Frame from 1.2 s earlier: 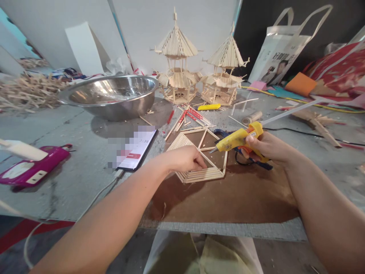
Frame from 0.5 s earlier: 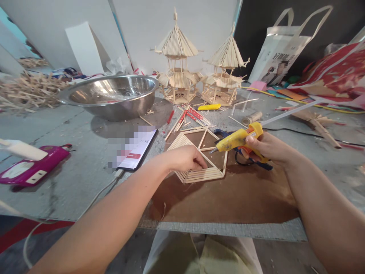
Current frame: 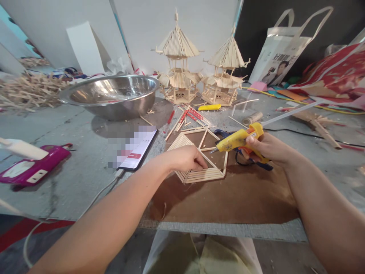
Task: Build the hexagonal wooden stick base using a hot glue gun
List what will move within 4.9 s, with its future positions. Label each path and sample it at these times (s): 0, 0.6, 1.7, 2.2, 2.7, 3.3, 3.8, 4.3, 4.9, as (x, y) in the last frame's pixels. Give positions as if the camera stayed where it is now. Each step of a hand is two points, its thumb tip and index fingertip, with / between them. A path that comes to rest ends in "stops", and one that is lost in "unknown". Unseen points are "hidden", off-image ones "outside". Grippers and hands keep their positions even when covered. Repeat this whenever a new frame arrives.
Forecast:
yellow hot glue gun: (241, 139) (242, 139) (270, 119) hidden hidden (268, 126) stops
left hand: (201, 170)/(207, 170) (202, 170)/(208, 170) (210, 153)/(206, 140) (208, 171)/(204, 138) (205, 148)/(201, 135) (186, 120)/(186, 131) (181, 128)/(185, 121) (173, 122)/(179, 117) (174, 120)/(178, 113)
right hand: (245, 139)/(247, 152) (246, 139)/(246, 153) (262, 123)/(263, 122) unknown

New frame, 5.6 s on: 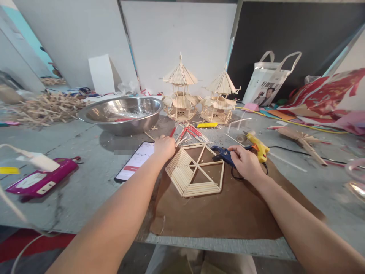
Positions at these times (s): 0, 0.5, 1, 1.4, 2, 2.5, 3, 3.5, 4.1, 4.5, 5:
short wooden stick: hidden hidden hidden hidden hidden (210, 168) (209, 174) (202, 181) stops
left hand: (176, 144)/(174, 146) (198, 160)/(195, 163) (184, 139)/(181, 142) (187, 136)/(184, 139) (190, 137)/(186, 136) (203, 174)/(202, 173) (209, 177)/(208, 176) (205, 181)/(205, 182) stops
right hand: (233, 153)/(228, 151) (222, 160)/(218, 156) (222, 160)/(219, 160) (222, 160)/(219, 161) (223, 160)/(219, 159) (216, 169)/(213, 168) (215, 172)/(211, 170) (218, 167)/(215, 166) stops

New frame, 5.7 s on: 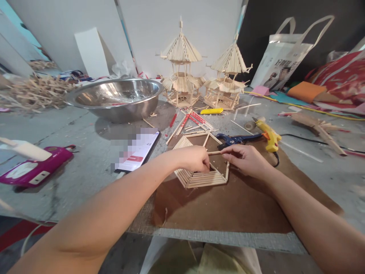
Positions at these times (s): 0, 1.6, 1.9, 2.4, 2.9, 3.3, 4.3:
yellow hot glue gun: (270, 135) (270, 127) (272, 119) (283, 119) (248, 139) stops
short wooden stick: (205, 171) (203, 132) (199, 127) (196, 123) (202, 128) stops
left hand: (207, 172)/(208, 175) (207, 136)/(203, 136) (201, 125)/(197, 127) (200, 123)/(195, 125) (200, 126)/(197, 128) (204, 127)/(199, 130) (205, 127)/(201, 131)
right hand: (224, 156)/(220, 155) (267, 135)/(276, 135) (271, 128)/(275, 126) (260, 132)/(265, 131) (234, 149)/(236, 143) stops

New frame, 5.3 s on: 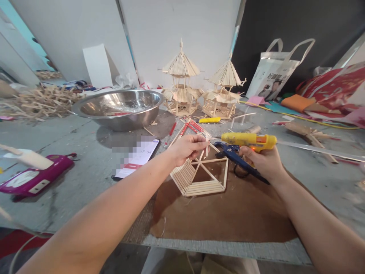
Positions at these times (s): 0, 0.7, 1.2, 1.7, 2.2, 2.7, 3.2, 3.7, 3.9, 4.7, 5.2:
yellow hot glue gun: (251, 140) (251, 139) (252, 140) (252, 140) (234, 156) (226, 164) (226, 164) (226, 164) (227, 164) (238, 157) (240, 154)
short wooden stick: (207, 145) (209, 148) (209, 149) (209, 149) (203, 149) (206, 154) (207, 155) (207, 155) (207, 155) (209, 172) (206, 178)
left hand: (210, 144)/(206, 146) (213, 149)/(212, 151) (212, 149)/(212, 150) (213, 148)/(212, 150) (208, 147)/(205, 148) (209, 155)/(208, 155) (210, 156)/(209, 157) (210, 156)/(209, 157) (210, 157)/(209, 157) (207, 170)/(208, 168) (206, 179)/(208, 179)
right hand: (239, 148)/(240, 150) (239, 147)/(245, 154) (241, 147)/(242, 151) (240, 148)/(247, 154) (234, 159)/(239, 169) (225, 168)/(235, 177) (225, 168)/(236, 178) (225, 168)/(236, 178) (226, 168)/(236, 177) (238, 160)/(245, 171) (242, 156)/(247, 168)

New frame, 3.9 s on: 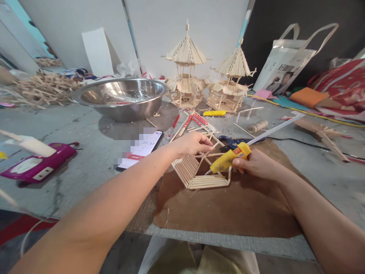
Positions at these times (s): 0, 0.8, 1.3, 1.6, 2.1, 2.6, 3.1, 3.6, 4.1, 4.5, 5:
yellow hot glue gun: (232, 158) (244, 151) (247, 148) (246, 148) (246, 148) (245, 149) (246, 149) (245, 148) (247, 147) (250, 144) (252, 141)
short wooden stick: (212, 148) (213, 165) (209, 172) stops
left hand: (215, 150)/(213, 150) (211, 163)/(212, 162) (209, 173)/(211, 172) (209, 173)/(211, 173) (209, 174)/(210, 174) (209, 173)/(212, 174) (209, 174)/(212, 175) (209, 174)/(211, 174) (210, 174)/(212, 174) (208, 159)/(207, 160) (155, 145)/(150, 136)
right hand: (231, 162)/(241, 171) (245, 154)/(251, 166) (249, 150)/(253, 163) (249, 150)/(252, 162) (247, 151)/(250, 161) (247, 151)/(250, 162) (247, 150)/(249, 160) (248, 150)/(248, 161) (248, 149)/(250, 161) (252, 146)/(252, 160) (253, 143)/(252, 158)

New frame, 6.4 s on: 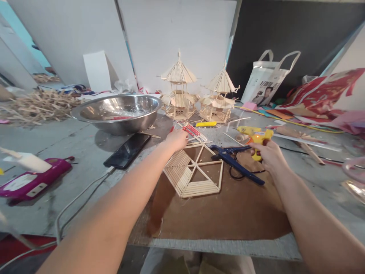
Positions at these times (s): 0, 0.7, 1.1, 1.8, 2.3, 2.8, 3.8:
yellow hot glue gun: (257, 136) (260, 142) (256, 142) (256, 145) stops
short wooden stick: hidden hidden hidden (211, 164) (211, 167) (204, 160) (209, 178)
left hand: (188, 141)/(188, 140) (192, 140)/(188, 140) (187, 137)/(186, 139) (207, 169)/(205, 170) (209, 171)/(209, 172) (200, 162)/(198, 166) (205, 180)/(205, 181)
right hand: (248, 142)/(253, 140) (257, 146)/(258, 147) (256, 145)/(260, 150) (218, 161)/(211, 157) (217, 163)/(212, 162) (228, 158)/(230, 157) (215, 176)/(216, 179)

